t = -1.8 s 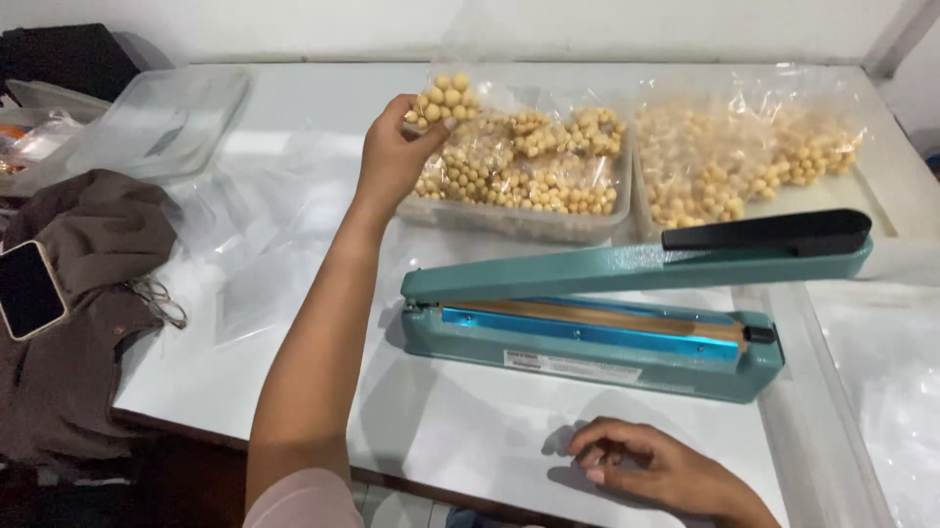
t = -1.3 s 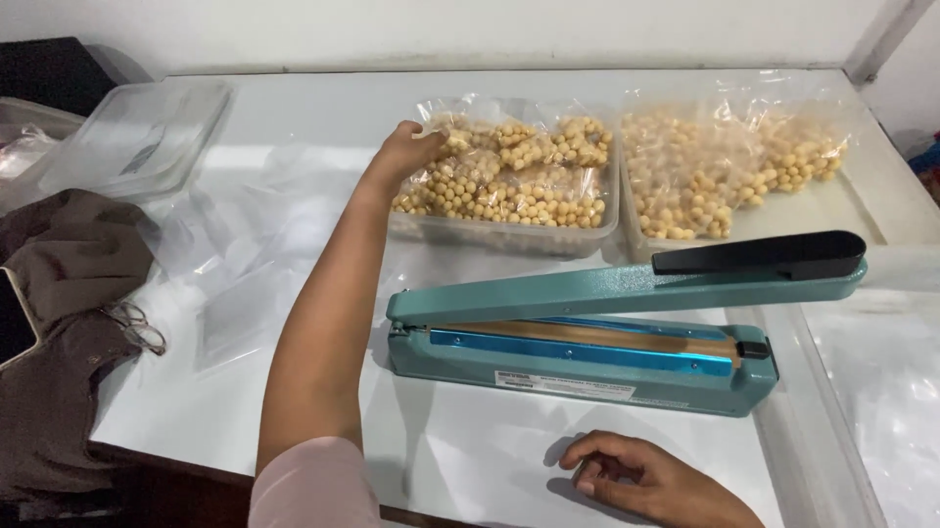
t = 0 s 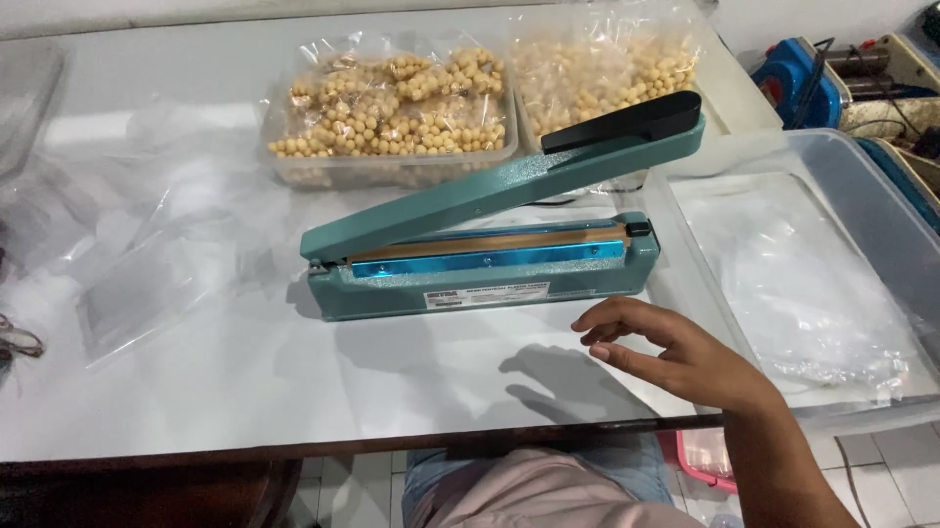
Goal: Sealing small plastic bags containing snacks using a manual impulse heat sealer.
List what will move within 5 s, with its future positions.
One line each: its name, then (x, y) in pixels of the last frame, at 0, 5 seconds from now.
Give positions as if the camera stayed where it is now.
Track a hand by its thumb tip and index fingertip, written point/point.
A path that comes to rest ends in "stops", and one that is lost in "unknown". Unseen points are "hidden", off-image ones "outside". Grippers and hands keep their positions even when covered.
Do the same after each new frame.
left hand: (171, 26)/outside (510, 372)/(521, 352)
right hand: (602, 351)/(573, 331) (741, 227)/(739, 224)

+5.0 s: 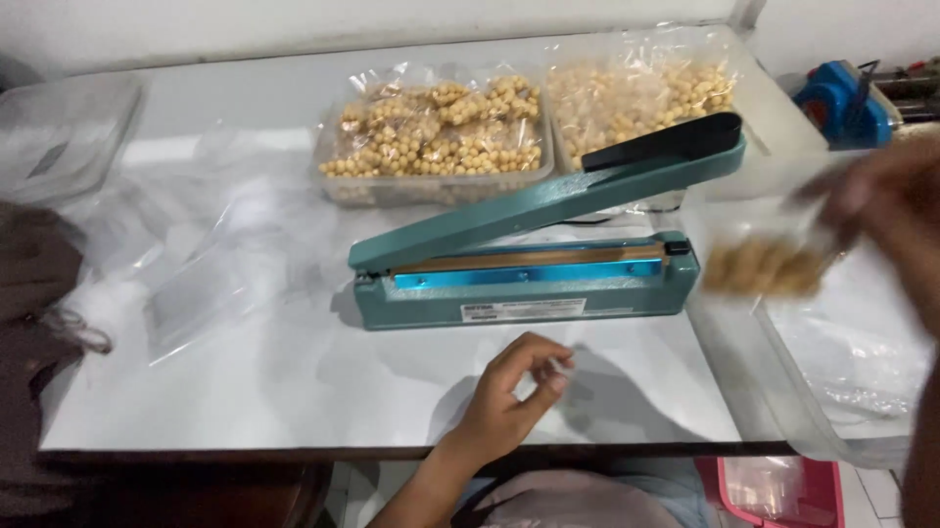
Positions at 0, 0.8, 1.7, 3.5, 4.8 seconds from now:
teal heat sealer arm with black handle: (555, 198) (555, 198) (555, 198) (555, 198) (536, 232)
small clear bag of snack balls: (767, 257) (500, 322) (476, 310) (469, 295) (463, 298)
left hand: (562, 378)/(571, 359) (472, 305)/(482, 310) (455, 291)/(453, 298) (455, 305)/(445, 305) (448, 306)/(440, 306)
right hand: (803, 236)/(802, 233) (529, 274)/(527, 270) (481, 313)/(473, 284) unknown

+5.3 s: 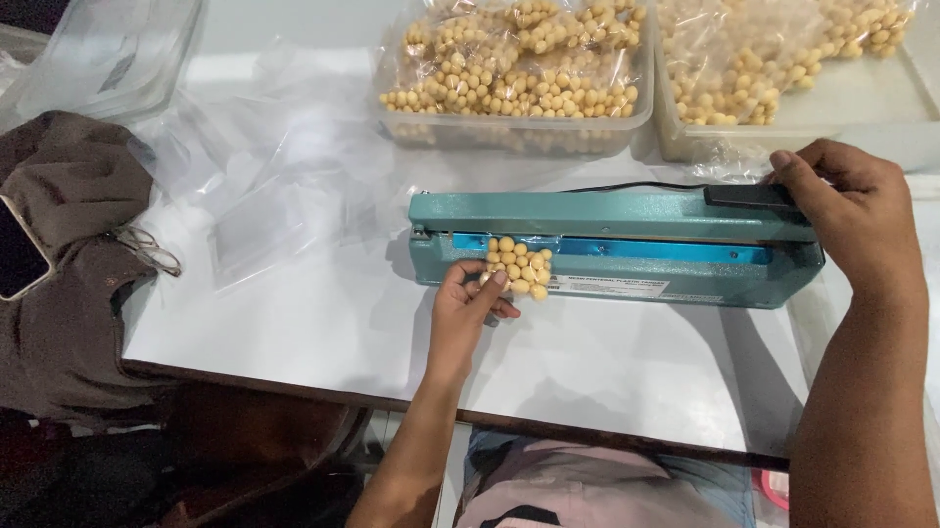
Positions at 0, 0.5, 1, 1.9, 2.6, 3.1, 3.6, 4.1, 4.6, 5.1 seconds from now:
left hand: (503, 274)/(492, 269) (509, 275)/(498, 271) (509, 271)/(498, 269) (509, 276)/(497, 271) (826, 252)/(803, 185) (861, 226)/(817, 149) (861, 224)/(817, 156) stops
right hand: (781, 157)/(778, 189) (787, 145)/(791, 187) (785, 146)/(793, 191) (785, 158)/(783, 203) (791, 166)/(801, 200) (805, 192)/(827, 209) (807, 197)/(827, 221) (805, 193)/(826, 220) (806, 194)/(825, 219) (807, 185)/(833, 217)

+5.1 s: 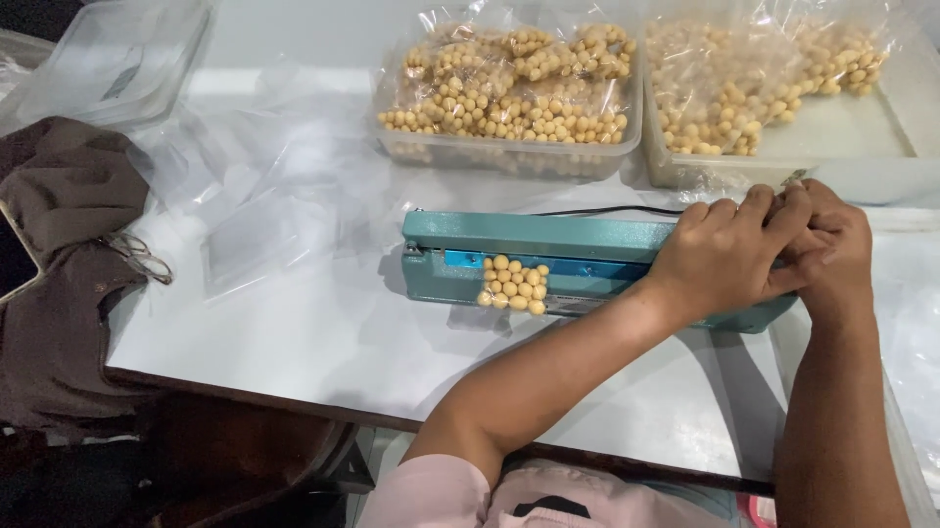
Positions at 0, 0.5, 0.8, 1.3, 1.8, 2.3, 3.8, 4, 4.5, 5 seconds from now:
teal heat sealer arm with black handle: (602, 238) (605, 236) (605, 236) (605, 240) (605, 238) (625, 219) (676, 194) stops
small clear bag of snack balls: (514, 283) (514, 283) (514, 283) (517, 287) (515, 283) (517, 280) (637, 304) (629, 308) stops
left hand: (828, 255)/(794, 190) (832, 247)/(800, 184) (814, 276)/(807, 197) (527, 321)/(533, 300) (516, 310)/(532, 291) (514, 311)/(532, 290) (620, 365)/(605, 317) (607, 304)/(601, 274) (610, 295)/(614, 296) (604, 289)/(606, 280)
right hand: (783, 215)/(808, 247) (789, 211)/(820, 233) (784, 211)/(791, 227) (772, 203)/(791, 240) (770, 200)/(785, 235) (795, 158)/(803, 184) (658, 328)/(652, 305) (639, 331)/(628, 297) (643, 300)/(629, 294) (653, 301)/(642, 283)

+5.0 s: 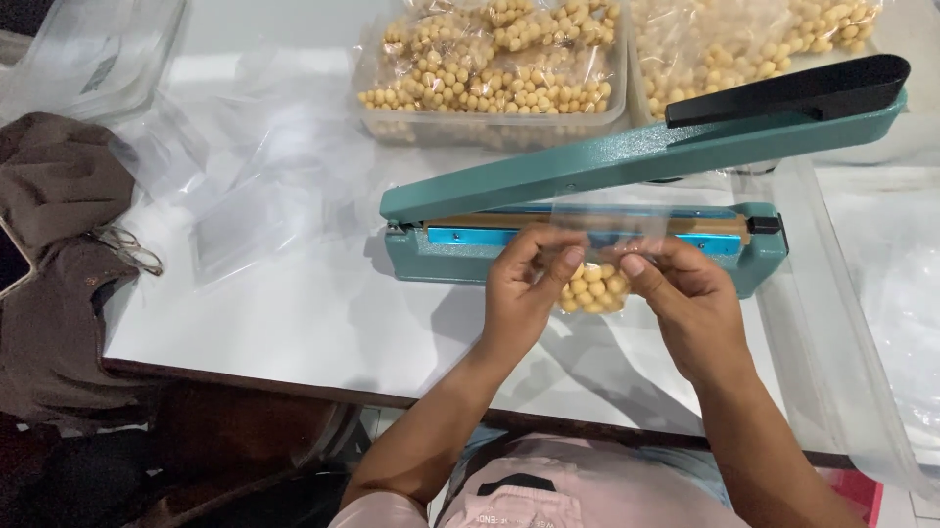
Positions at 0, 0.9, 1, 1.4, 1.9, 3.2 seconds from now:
small clear bag of snack balls: (599, 270) (608, 273) (604, 274) (483, 155) (453, 12) hidden
left hand: (576, 252)/(578, 243) (590, 268)/(581, 235) (595, 281)/(587, 250) (466, 153)/(452, 138) (465, 24)/(443, 21) (651, 417)/(660, 391)
right hand: (628, 262)/(618, 245) (652, 252)/(636, 245) (648, 256)/(634, 244) (608, 334)/(591, 321) (584, 345)/(568, 344) (766, 462)/(719, 429)

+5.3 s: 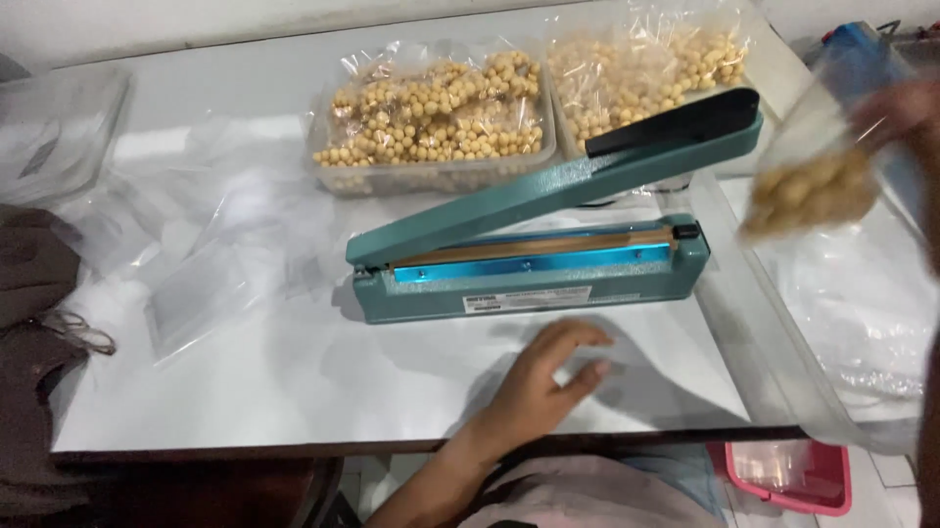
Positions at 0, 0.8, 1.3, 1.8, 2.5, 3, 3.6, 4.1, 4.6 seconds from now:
small clear bag of snack balls: (812, 176) (546, 303) (528, 298) (486, 315) (475, 298) (479, 301) (473, 292) (460, 288) (463, 285)
left hand: (604, 366)/(609, 342) (565, 325)/(547, 289) (498, 290)/(519, 284) (452, 290)/(466, 291) (440, 267)/(454, 273) (449, 293)/(411, 286) (464, 310)/(461, 298) (447, 306)/(443, 298) (447, 301)/(442, 296)
right hand: (867, 144)/(852, 149) (599, 270)/(602, 263) (574, 277)/(575, 270) (523, 267)/(521, 273) (492, 329)/(483, 294) (485, 334)/(468, 281) (483, 327)/(466, 262) (547, 327)/(535, 265) (665, 54)/(680, 74)

